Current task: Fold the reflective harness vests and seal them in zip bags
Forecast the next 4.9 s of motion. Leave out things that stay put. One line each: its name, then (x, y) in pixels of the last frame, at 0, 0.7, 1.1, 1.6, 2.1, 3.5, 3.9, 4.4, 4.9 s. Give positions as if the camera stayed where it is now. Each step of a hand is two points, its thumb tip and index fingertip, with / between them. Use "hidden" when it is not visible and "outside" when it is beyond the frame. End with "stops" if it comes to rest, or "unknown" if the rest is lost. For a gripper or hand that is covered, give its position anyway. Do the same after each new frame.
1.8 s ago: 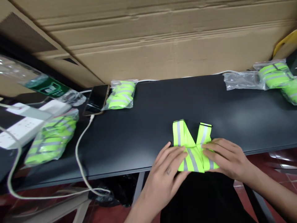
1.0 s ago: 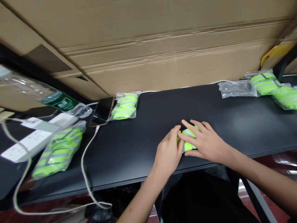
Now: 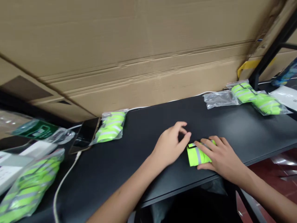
neon reflective harness vest: (201, 153) (228, 136) (220, 129) (201, 124) (194, 130) (195, 127) (196, 127) (192, 126) (191, 126)
clear zip bag: (220, 99) (198, 120) (186, 126) (176, 130) (174, 132) (171, 135) (171, 135) (171, 133) (175, 129)
left hand: (190, 133)/(190, 125) (193, 133)/(186, 124) (203, 142)/(193, 111) (194, 142)/(186, 116) (198, 145)/(189, 119) (197, 134)/(186, 120) (198, 134)/(187, 120) (201, 136)/(187, 115) (192, 134)/(185, 115)
right hand: (197, 168)/(195, 144) (225, 145)/(225, 127) (218, 135)/(216, 120) (200, 134)/(198, 116) (194, 140)/(189, 123) (194, 123)/(194, 117) (196, 127)/(193, 122) (190, 126)/(192, 119) (187, 123)/(191, 118)

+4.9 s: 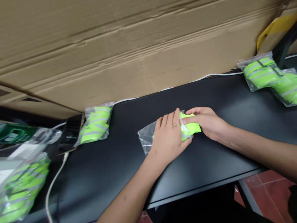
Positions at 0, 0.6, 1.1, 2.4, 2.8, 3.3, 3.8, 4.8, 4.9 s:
neon reflective harness vest: (187, 126) (169, 131) (173, 161) (173, 158) (167, 149) (166, 143) (169, 148) (171, 152) (171, 152)
clear zip bag: (162, 134) (166, 139) (171, 159) (173, 154) (166, 146) (165, 141) (168, 145) (171, 149) (170, 149)
left hand: (188, 133)/(179, 110) (185, 137)/(183, 109) (165, 122)/(181, 120) (171, 126)/(176, 125) (156, 119)/(160, 116) (151, 117)/(155, 115) (155, 121)/(158, 117) (151, 121)/(156, 120) (152, 121)/(158, 121)
right hand: (180, 125)/(186, 115) (174, 128)/(178, 134) (172, 139)/(182, 135) (168, 110)/(167, 109) (178, 114)/(183, 119) (176, 110)/(181, 113) (174, 112)/(179, 118) (172, 119)/(177, 121) (171, 119)/(176, 121)

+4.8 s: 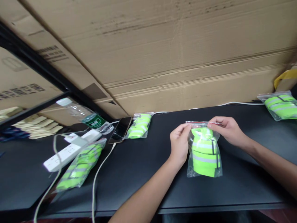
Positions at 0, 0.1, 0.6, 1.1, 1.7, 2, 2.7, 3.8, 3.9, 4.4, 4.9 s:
neon reflective harness vest: (204, 152) (204, 152) (205, 156) (206, 159) (207, 164) (206, 162) (209, 164) (203, 167) (202, 167) (169, 170) (88, 178)
clear zip bag: (204, 149) (204, 149) (205, 154) (206, 156) (206, 161) (205, 159) (207, 161) (201, 164) (200, 163) (169, 166) (88, 176)
left hand: (192, 124)/(194, 125) (193, 124)/(196, 126) (200, 128)/(200, 127) (204, 131)/(203, 130) (206, 134)/(205, 134) (203, 131)/(203, 132) (205, 131)/(204, 131) (206, 132)/(204, 137) (207, 134)/(205, 137) (166, 137)/(168, 138) (103, 145)/(99, 142)
right hand: (207, 125)/(208, 129) (207, 125)/(208, 129) (206, 128)/(206, 130) (206, 131)/(206, 134) (205, 135)/(207, 135) (205, 133)/(206, 134) (204, 134)/(205, 135) (207, 130)/(218, 140) (205, 130)/(217, 140) (201, 142)/(197, 141) (198, 143)/(195, 142)

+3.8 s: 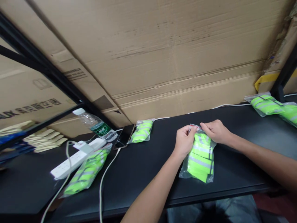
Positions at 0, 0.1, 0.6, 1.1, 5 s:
neon reflective harness vest: (200, 157) (199, 157) (168, 151) (100, 170) (103, 168)
clear zip bag: (199, 155) (198, 154) (167, 147) (100, 167) (104, 165)
neon reflective harness vest: (266, 105) (266, 105) (266, 105) (266, 105) (235, 130)
clear zip bag: (265, 104) (265, 104) (265, 104) (265, 104) (230, 128)
left hand: (200, 125)/(199, 132) (201, 127)/(200, 131) (166, 132)/(168, 134) (110, 148)/(106, 147) (124, 136)/(120, 138)
right hand: (200, 124)/(212, 133) (199, 124)/(211, 134) (197, 137)/(195, 137) (195, 138)/(193, 139) (230, 130)/(227, 118)

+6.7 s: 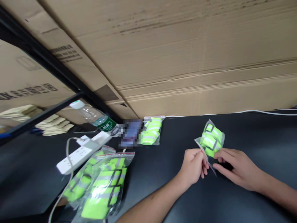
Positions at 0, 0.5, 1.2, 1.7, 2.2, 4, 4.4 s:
neon reflective harness vest: (212, 140) (206, 143) (209, 144) (207, 147) (212, 156) (243, 136) (240, 132)
clear zip bag: (211, 145) (207, 145) (214, 145) (213, 146) (221, 155) hidden (180, 128)
left hand: (205, 158)/(206, 166) (213, 166)/(205, 173) (201, 151)/(195, 142) (209, 158)/(202, 141) (211, 165)/(208, 151) unknown
right hand: (215, 165)/(216, 163) (220, 166)/(218, 169) (235, 135)/(236, 143) (235, 149)/(234, 144) (230, 168)/(225, 146) (245, 136)/(239, 131) (247, 130)/(244, 113)

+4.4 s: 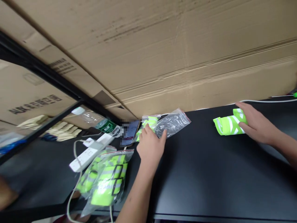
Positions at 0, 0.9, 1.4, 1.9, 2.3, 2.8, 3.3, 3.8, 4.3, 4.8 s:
neon reflective harness vest: (231, 123) (229, 127) (225, 127) (225, 127) (221, 128) (218, 129) (223, 129) (221, 131) (223, 139) (221, 137)
clear zip bag: (171, 125) (142, 168) (142, 173) stops
left hand: (165, 129)/(149, 124) (148, 174)/(145, 170) (134, 128)/(132, 126) (129, 127)/(130, 130) (188, 140)/(182, 135) (216, 126)/(206, 127) (220, 136)/(213, 125) (218, 143)/(217, 139) (214, 153)/(210, 135) (208, 147)/(215, 142)
right hand: (237, 120)/(234, 104) (221, 134)/(218, 121) (219, 133)/(216, 121) (219, 135)/(217, 122) (215, 135)/(215, 121) (227, 129)/(219, 118) (229, 132)/(224, 120) (232, 138)/(228, 122) (238, 144)/(230, 127) (234, 143)/(228, 138)

